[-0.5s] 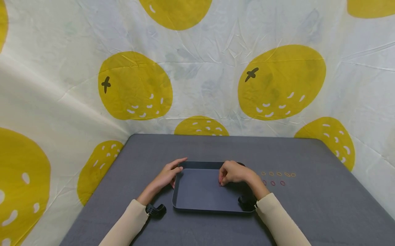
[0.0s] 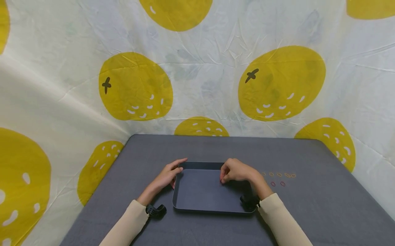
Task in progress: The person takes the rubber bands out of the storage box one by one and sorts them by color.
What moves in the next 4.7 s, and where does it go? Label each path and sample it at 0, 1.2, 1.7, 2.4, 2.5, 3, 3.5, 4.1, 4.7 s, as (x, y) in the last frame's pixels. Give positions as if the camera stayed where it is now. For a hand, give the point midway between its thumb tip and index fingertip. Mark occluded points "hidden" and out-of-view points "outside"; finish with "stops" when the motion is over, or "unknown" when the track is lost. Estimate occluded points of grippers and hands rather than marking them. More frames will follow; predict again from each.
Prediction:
red rubber band: (222, 182) (229, 175) (241, 175) (260, 172) (263, 171) (279, 174) (290, 179) (291, 183) (291, 185)
right hand: (226, 182) (233, 176) (245, 175) (265, 174) (269, 173) (286, 174) (297, 181) (297, 185) (297, 187)

